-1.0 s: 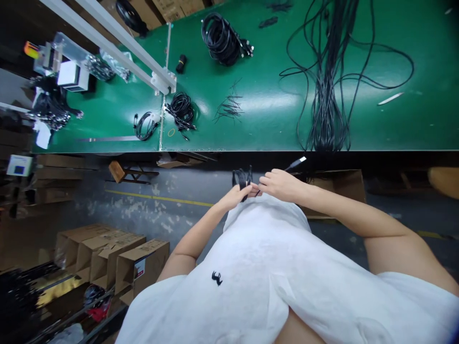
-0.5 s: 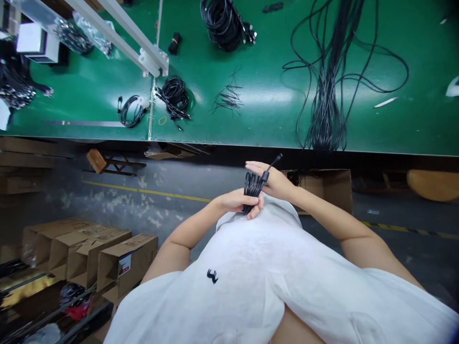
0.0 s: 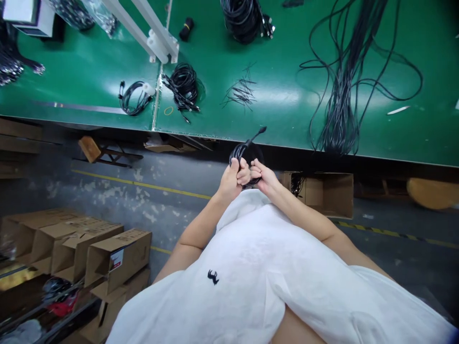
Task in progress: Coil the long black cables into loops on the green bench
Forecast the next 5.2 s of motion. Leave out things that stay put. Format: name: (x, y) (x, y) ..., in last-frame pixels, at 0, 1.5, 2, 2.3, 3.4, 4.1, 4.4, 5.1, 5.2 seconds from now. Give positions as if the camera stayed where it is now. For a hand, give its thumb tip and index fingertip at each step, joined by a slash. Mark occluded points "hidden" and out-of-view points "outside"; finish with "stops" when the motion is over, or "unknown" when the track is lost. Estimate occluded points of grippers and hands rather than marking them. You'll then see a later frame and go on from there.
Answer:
long black cable: (245, 161) (218, 144) (218, 137) (216, 134) (218, 140) (221, 148) (224, 141) (218, 110) (214, 108)
left hand: (235, 153)/(241, 169) (216, 145)/(222, 155) (213, 138)/(221, 144) (211, 135)/(220, 141) (219, 136)/(223, 145) (225, 138)/(227, 143) (225, 133)/(227, 123) (227, 120)/(225, 113) (216, 118)/(208, 105)
right hand: (250, 159)/(252, 167) (255, 109)/(256, 110) (259, 107)/(259, 109) (249, 135)/(247, 134) (220, 141)/(218, 143) (228, 140)/(233, 140) (227, 129)/(231, 129) (222, 105)/(224, 110) (223, 111)/(224, 116)

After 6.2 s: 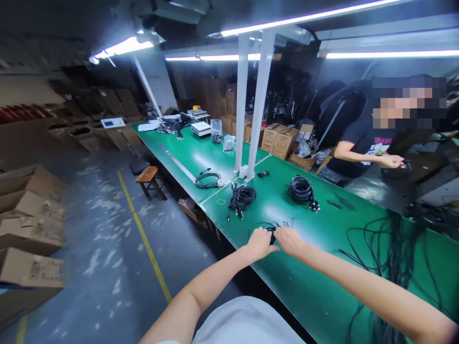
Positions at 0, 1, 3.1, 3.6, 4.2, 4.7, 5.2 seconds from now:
long black cable: (273, 237) (265, 231) hidden hidden hidden hidden hidden
long black cable: hidden hidden hidden (251, 306) (287, 307) outside (241, 302)
left hand: (281, 255)/(274, 238) (257, 215)/(262, 223) unknown
right hand: (281, 239)/(280, 240) (278, 254)/(279, 261) unknown

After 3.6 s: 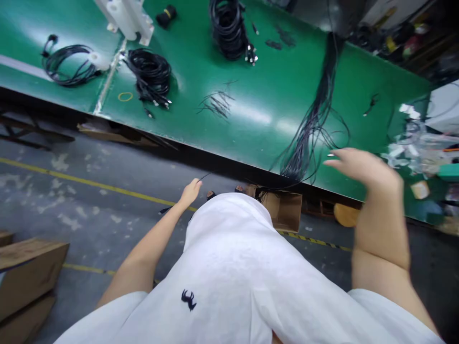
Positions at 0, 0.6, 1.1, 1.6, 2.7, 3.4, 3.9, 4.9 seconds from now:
long black cable: (208, 175) (229, 161) (238, 183) (184, 174) (189, 175) (196, 176) (165, 166) (242, 200)
left hand: (202, 184)/(204, 188) (172, 171)/(173, 175) (224, 185)/(232, 182) (158, 159)/(172, 152) (179, 160)/(189, 158) (181, 165)/(188, 158) (112, 147)/(121, 128) (234, 194)/(236, 201)
right hand: (320, 151)/(323, 153) (290, 158)/(293, 161) (235, 159)/(236, 163) (258, 171)/(255, 172) (252, 196)/(252, 199) (268, 183)/(270, 186) (276, 173)/(273, 176) (255, 178)/(251, 177)

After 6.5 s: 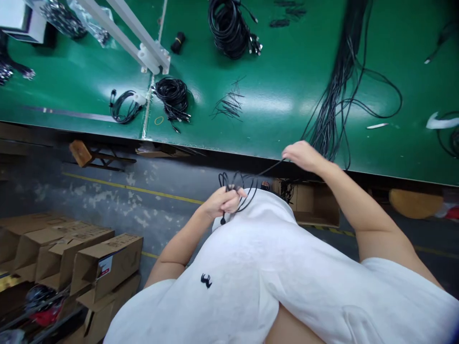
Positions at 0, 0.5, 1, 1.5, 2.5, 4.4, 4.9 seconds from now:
long black cable: (237, 190) (217, 182) (222, 191) (210, 185) (213, 176) (210, 149) (224, 139)
left hand: (233, 190)/(241, 195) (235, 184)/(241, 184) (195, 181)/(210, 174) (232, 182)/(235, 182) (198, 171)/(204, 178) (204, 148)/(211, 157) (212, 134)/(219, 140)
right hand: (285, 156)/(286, 161) (250, 199)/(255, 198) (285, 155)/(285, 161) (256, 196)/(257, 195) (221, 169)/(225, 175) unknown

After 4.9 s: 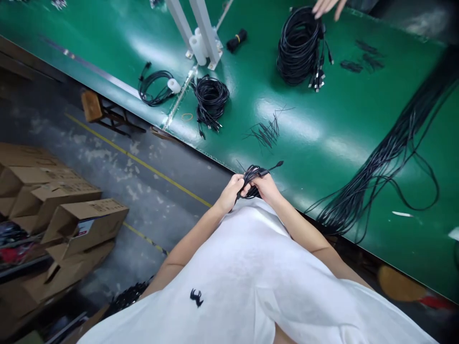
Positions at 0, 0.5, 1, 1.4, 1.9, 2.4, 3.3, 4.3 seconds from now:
long black cable: (253, 180) (234, 189) (232, 194) (227, 176) (248, 150) (263, 142) (258, 171) (236, 145)
left hand: (245, 176)/(248, 178) (236, 180)/(235, 182) (230, 179)/(228, 180) (226, 177)/(234, 162) (253, 177)/(254, 171) (272, 198)/(276, 189) (263, 165)/(255, 159) (228, 142)/(233, 153)
right hand: (247, 175)/(250, 179) (232, 184)/(231, 181) (228, 181)/(234, 181) (228, 169)/(232, 167) (247, 150)/(250, 149) (258, 152)/(260, 152) (267, 158)/(269, 157) (236, 143)/(236, 133)

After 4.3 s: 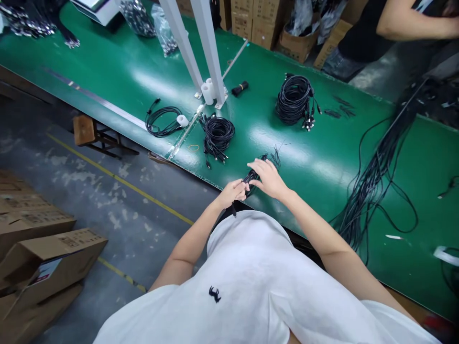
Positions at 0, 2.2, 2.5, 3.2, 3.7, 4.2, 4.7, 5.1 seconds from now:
long black cable: hidden outside (300, 242) (266, 275) (252, 249) (258, 270) (277, 285) (240, 253)
left hand: (245, 181)/(247, 189) (269, 247)/(265, 248) (268, 253)/(268, 254) (269, 279)/(272, 274) (235, 246)/(245, 254) (266, 260)/(266, 256) (275, 286)/(275, 292) (238, 249)/(245, 243)

